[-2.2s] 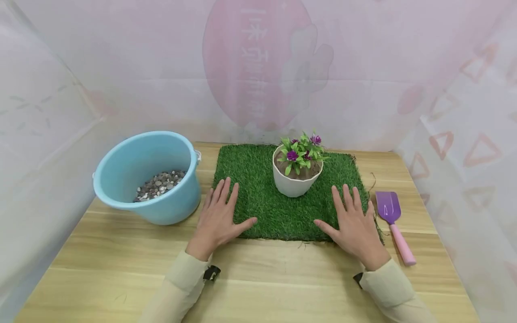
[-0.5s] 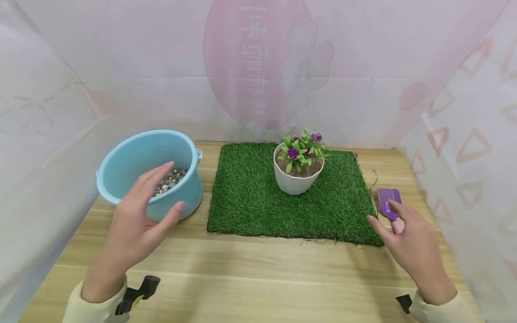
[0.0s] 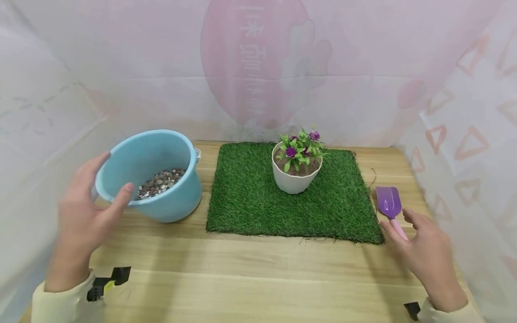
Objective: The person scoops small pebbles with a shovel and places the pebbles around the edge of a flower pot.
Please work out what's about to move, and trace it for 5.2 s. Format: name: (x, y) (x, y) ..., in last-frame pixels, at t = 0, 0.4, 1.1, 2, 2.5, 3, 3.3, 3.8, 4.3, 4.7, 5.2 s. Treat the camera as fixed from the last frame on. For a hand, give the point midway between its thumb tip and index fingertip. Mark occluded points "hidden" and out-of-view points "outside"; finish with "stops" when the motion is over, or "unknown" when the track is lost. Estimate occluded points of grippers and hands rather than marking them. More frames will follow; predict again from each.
left hand: (116, 169) (88, 164) (92, 150) (105, 153) (106, 153) (106, 152) (106, 152) (107, 153) (106, 154) (104, 156) (109, 163)
right hand: (384, 216) (390, 222) (393, 231) (386, 231) (391, 229) (395, 227) stops

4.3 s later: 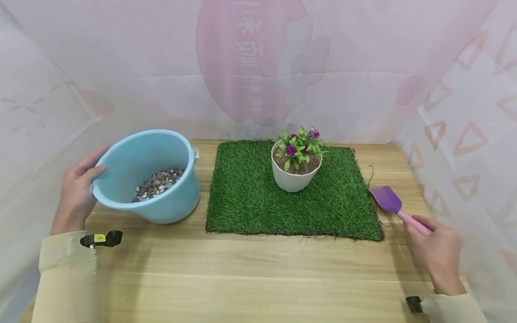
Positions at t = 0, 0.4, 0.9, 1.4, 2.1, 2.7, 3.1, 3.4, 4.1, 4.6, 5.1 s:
light blue plastic bucket: (147, 176) (147, 177) (148, 185) (150, 197) (151, 212) (152, 225) (156, 241) (164, 250) (194, 260) (218, 258) (228, 257)
purple shovel with pink handle: (400, 213) (397, 212) (395, 214) (392, 213) (387, 213) (384, 212) (382, 213) (380, 213) (375, 209) stops
left hand: (102, 155) (100, 157) (105, 164) (107, 173) (107, 188) (107, 199) (111, 208) (121, 211) (147, 217) (175, 211) (188, 205)
right hand: (401, 220) (398, 219) (398, 221) (394, 221) (390, 220) (388, 221) (385, 221) (383, 221) (378, 217) stops

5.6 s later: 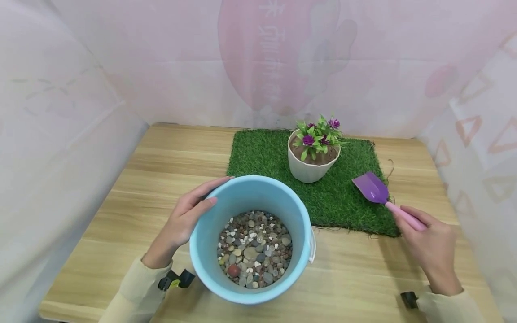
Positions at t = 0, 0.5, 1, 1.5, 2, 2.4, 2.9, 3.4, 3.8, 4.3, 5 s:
purple shovel with pink handle: (387, 204) (388, 201) (388, 201) (388, 197) (378, 194) (359, 195) (328, 201) (306, 207) (288, 208) (282, 212) (281, 214)
left hand: (215, 187) (224, 182) (234, 178) (227, 180) stops
right hand: (390, 213) (392, 210) (396, 211) (395, 207) (390, 205) (374, 206) (342, 209) (309, 212) (288, 213) (283, 218) (280, 218)

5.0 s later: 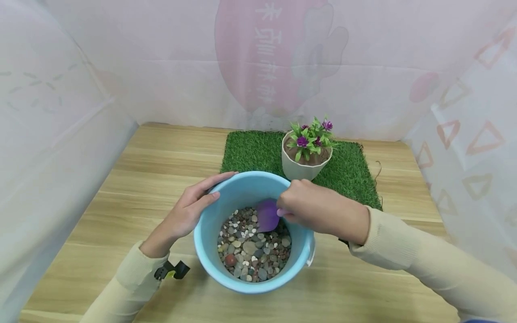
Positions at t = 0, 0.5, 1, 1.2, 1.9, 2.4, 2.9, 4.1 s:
purple shovel with pink handle: (278, 213) (277, 215) (267, 219) (263, 218) (262, 226) (260, 225) (257, 232) (267, 228)
right hand: (277, 217) (277, 220) (264, 221) (260, 223) (261, 230) (256, 230) (251, 234) (274, 226)

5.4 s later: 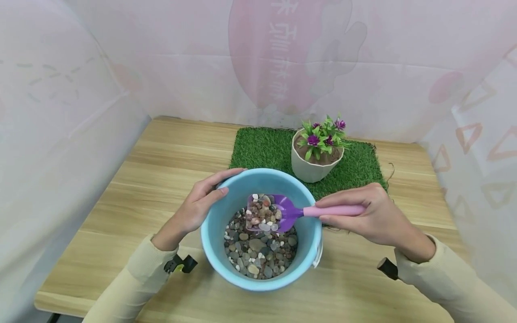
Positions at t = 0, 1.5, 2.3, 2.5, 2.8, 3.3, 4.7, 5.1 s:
purple shovel with pink handle: (303, 212) (347, 204) (376, 199) (379, 196) (379, 193) (373, 189) (362, 174) (360, 170)
scoop of small pebbles: (263, 214) (306, 195) (335, 185) (340, 181) (342, 178) (341, 174) (334, 159) (332, 158)
right hand: (313, 214) (363, 209) (389, 205) (392, 203) (390, 200) (382, 196) (366, 179) (361, 174)

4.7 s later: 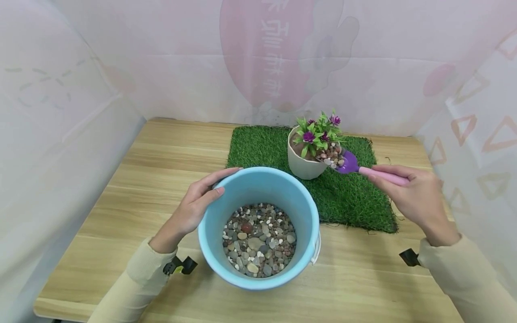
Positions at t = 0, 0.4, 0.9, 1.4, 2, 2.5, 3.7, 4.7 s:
purple shovel with pink handle: (359, 170) (356, 166) (354, 162) (351, 159) (351, 151) (352, 148) (360, 143) (380, 151)
right hand: (362, 174) (358, 170) (353, 166) (351, 160) (348, 153) (348, 149) (353, 145) (381, 152)

